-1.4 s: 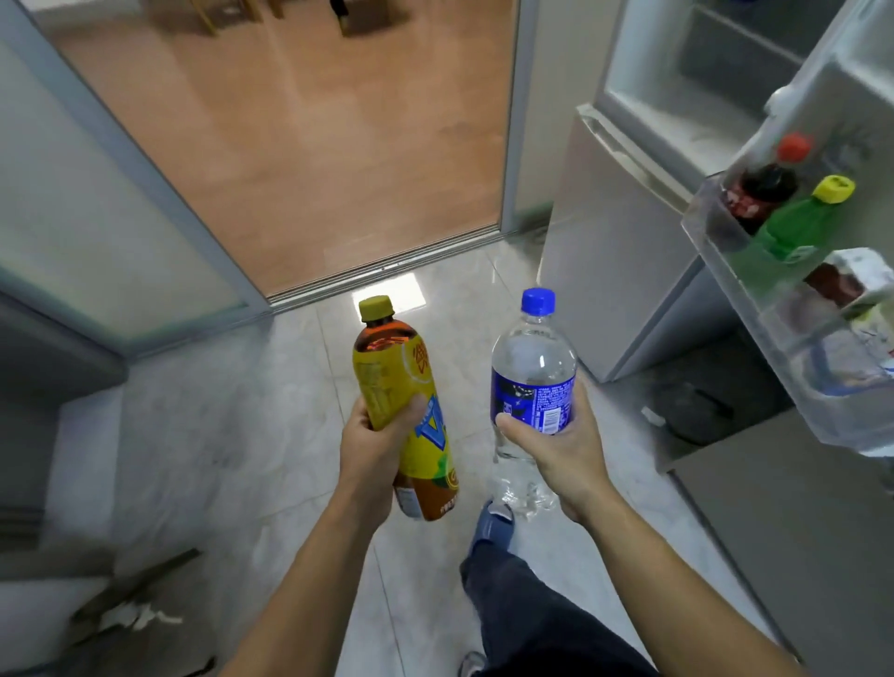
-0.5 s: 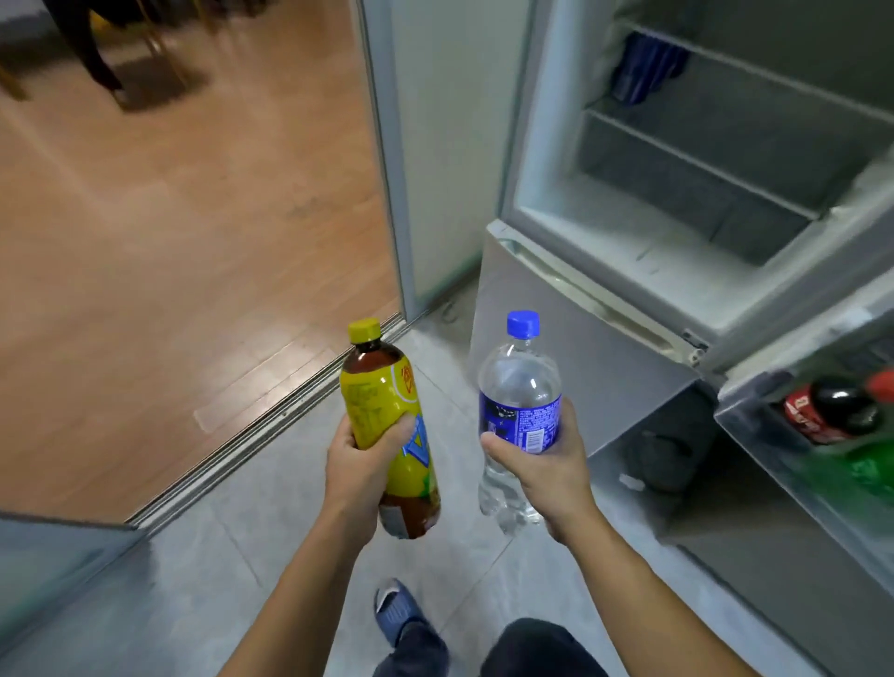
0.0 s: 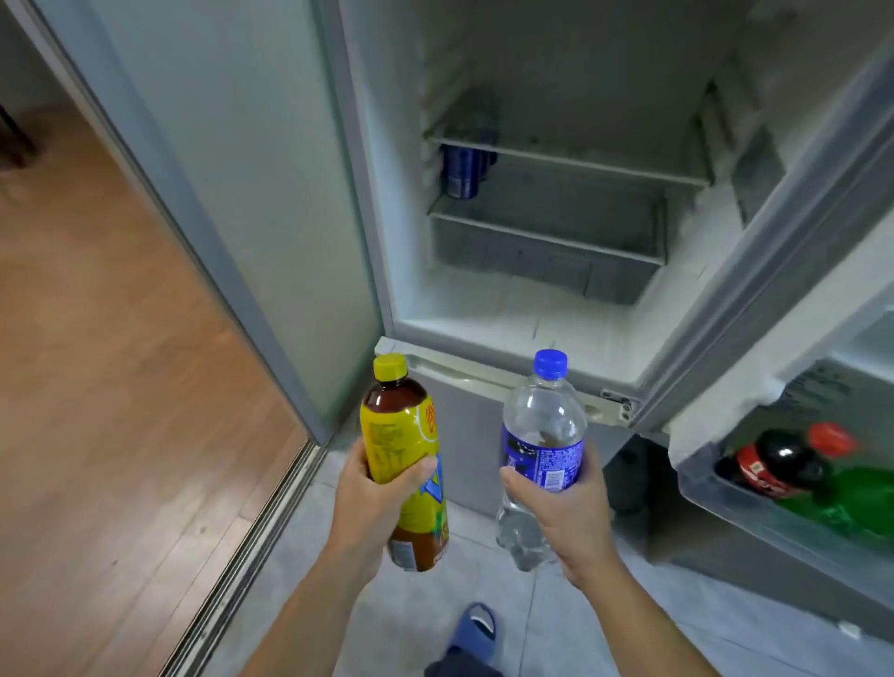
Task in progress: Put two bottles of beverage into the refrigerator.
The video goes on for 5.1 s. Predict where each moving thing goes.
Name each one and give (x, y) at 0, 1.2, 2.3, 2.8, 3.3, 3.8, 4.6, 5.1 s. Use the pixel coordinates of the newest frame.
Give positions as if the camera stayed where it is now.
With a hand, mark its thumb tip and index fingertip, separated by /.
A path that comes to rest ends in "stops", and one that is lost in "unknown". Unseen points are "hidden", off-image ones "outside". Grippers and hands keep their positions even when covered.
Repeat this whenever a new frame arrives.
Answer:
yellow-label iced tea bottle: (405, 463) (464, 242) (455, 256) (448, 280) (467, 203) (490, 181) (500, 155) (497, 155)
clear Pepsi bottle with blue label and cap: (541, 458) (529, 242) (535, 280) (516, 293) (524, 246) (532, 204) (537, 168) (538, 169)
left hand: (435, 471)/(407, 440) (485, 263)/(466, 249) (436, 268)/(437, 255) (433, 304)/(446, 340) (451, 238)/(464, 265) (484, 211)/(488, 235) (487, 205)/(494, 164) (490, 212)/(488, 173)
right hand: (504, 477)/(544, 433) (497, 263)/(549, 241) (549, 314)/(559, 304) (500, 326)/(502, 344) (510, 296)/(517, 306) (509, 240)/(532, 245) (512, 214)/(567, 186) (520, 214)/(568, 182)

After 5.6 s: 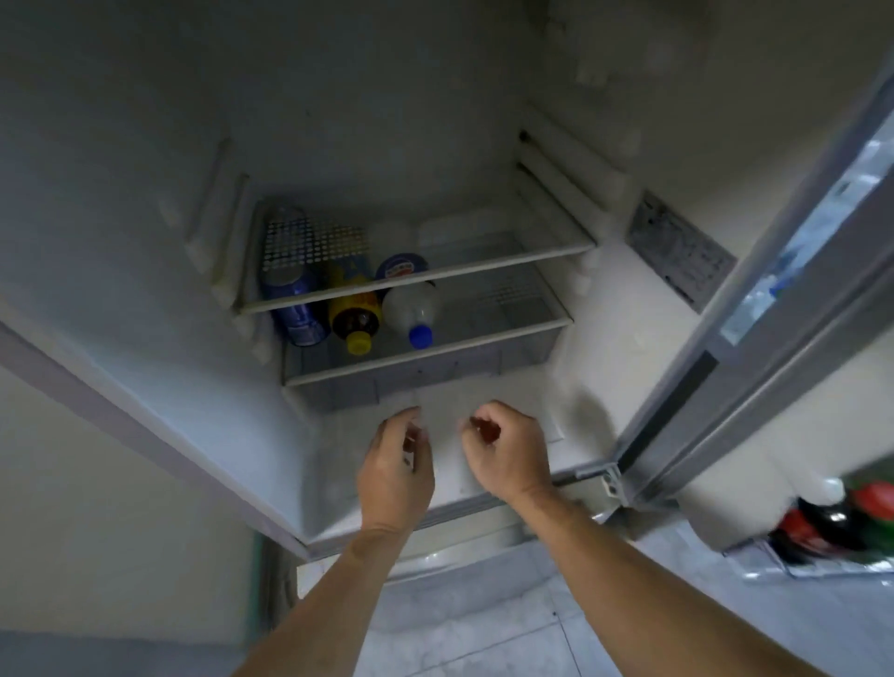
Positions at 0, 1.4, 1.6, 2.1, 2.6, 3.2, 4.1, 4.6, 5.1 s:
left hand: (420, 438)/(419, 414) outside outside outside outside outside outside outside outside
right hand: (461, 424)/(469, 436) outside outside outside outside outside outside outside outside

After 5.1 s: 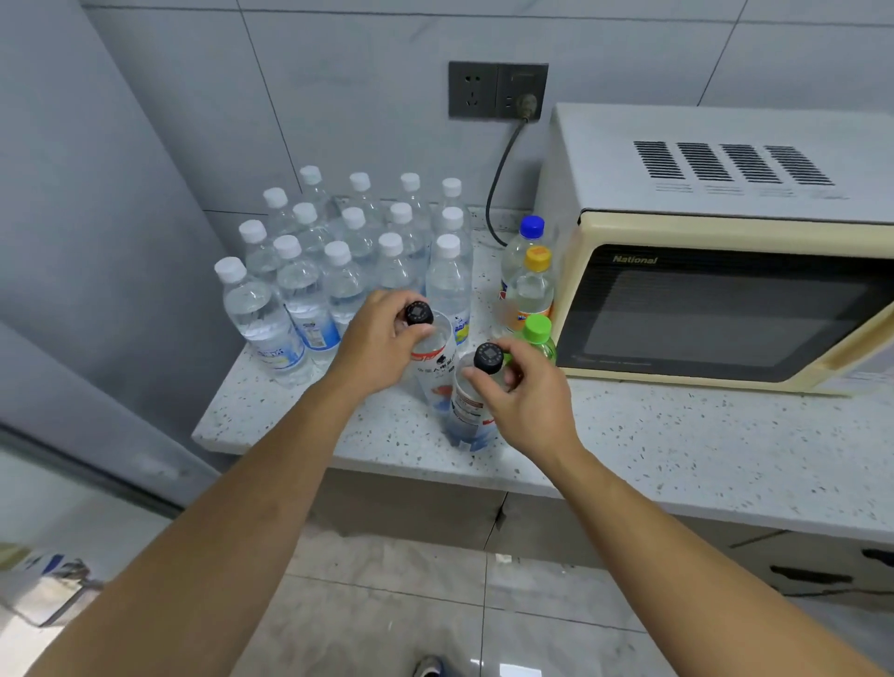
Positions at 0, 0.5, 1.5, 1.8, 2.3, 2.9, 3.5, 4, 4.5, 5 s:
black-capped drink bottle with grapefruit label: (433, 357) (391, 374) (312, 579) outside outside outside outside outside outside outside
black-capped drink bottle with dark blue and white label: (478, 398) (476, 391) (443, 518) (357, 649) outside outside outside outside outside outside
left hand: (427, 325)/(427, 312) (406, 376)/(375, 328) (333, 606)/(309, 573) outside outside outside outside outside outside outside
right hand: (468, 368)/(482, 359) (438, 402)/(483, 343) (413, 568)/(432, 511) outside/(323, 675) outside outside outside outside outside outside

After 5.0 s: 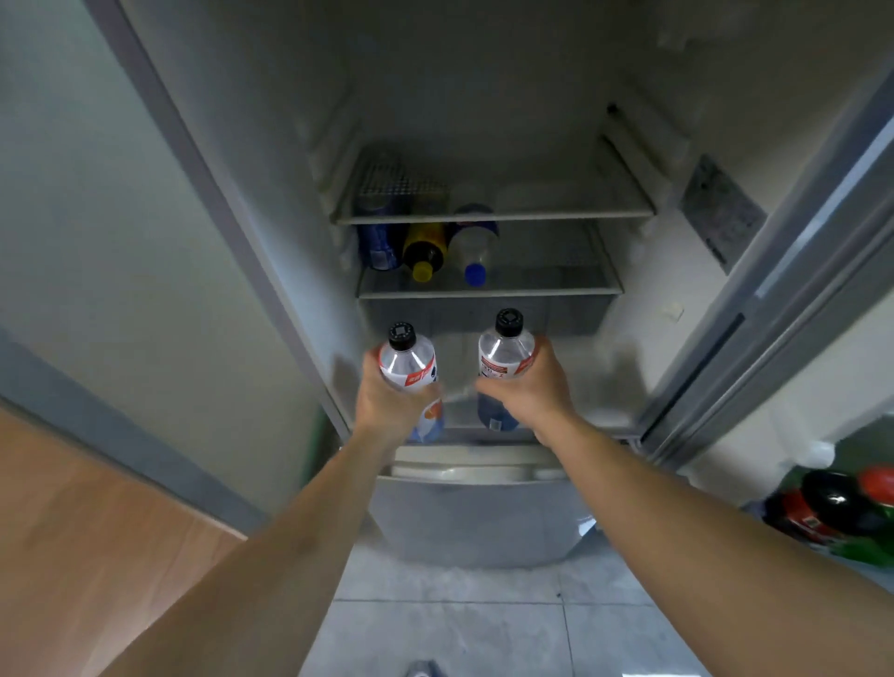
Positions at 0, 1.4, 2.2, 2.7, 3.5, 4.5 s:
black-capped drink bottle with grapefruit label: (412, 380) (417, 367) (524, 317) (530, 258) (522, 226) (517, 231)
black-capped drink bottle with dark blue and white label: (504, 368) (510, 369) (590, 318) (576, 259) (561, 219) (557, 227)
left hand: (444, 385)/(397, 351) (404, 361)/(395, 353) (524, 369)/(525, 367) (548, 301)/(515, 263) (522, 305)/(543, 247) (511, 356)/(519, 329)
right hand: (474, 381)/(510, 342) (536, 357)/(535, 359) (590, 354)/(585, 366) (559, 295)/(585, 287) (566, 277)/(580, 238) (549, 314)/(561, 289)

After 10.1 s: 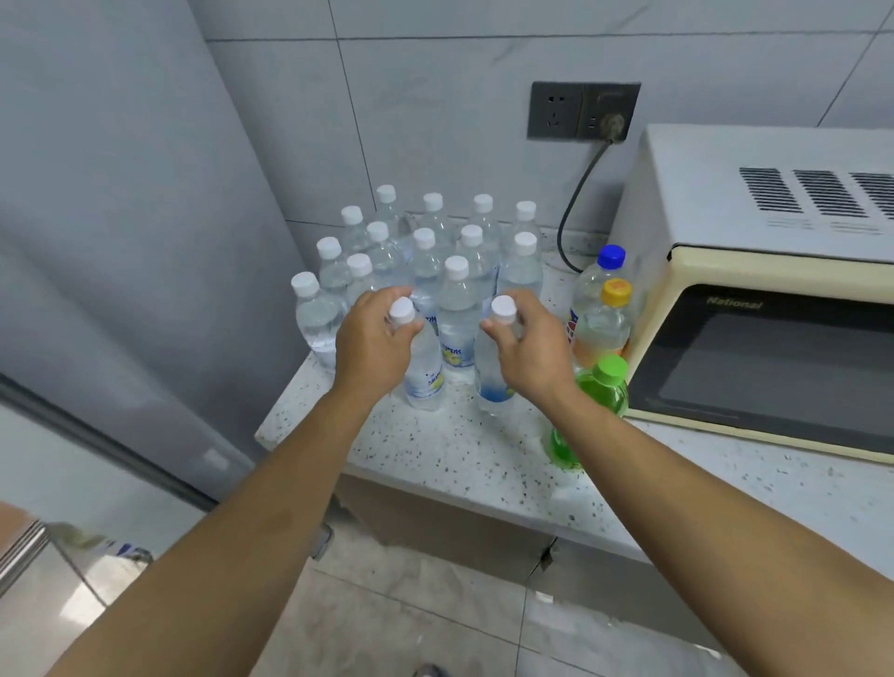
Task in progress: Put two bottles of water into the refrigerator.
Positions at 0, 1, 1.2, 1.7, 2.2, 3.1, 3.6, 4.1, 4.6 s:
white-capped water bottle with lemon label: (418, 357) (419, 390) (398, 430) (276, 661) outside outside outside outside outside
white-capped water bottle with blue label: (497, 353) (490, 391) (491, 418) (411, 564) outside outside outside outside (5, 107)
left hand: (419, 321)/(410, 293) (444, 411)/(411, 374) (422, 457)/(395, 416) outside/(276, 655) outside outside outside outside outside
right hand: (484, 319)/(494, 309) (446, 406)/(482, 371) (450, 431)/(480, 397) (366, 616)/(382, 561) outside outside outside outside outside

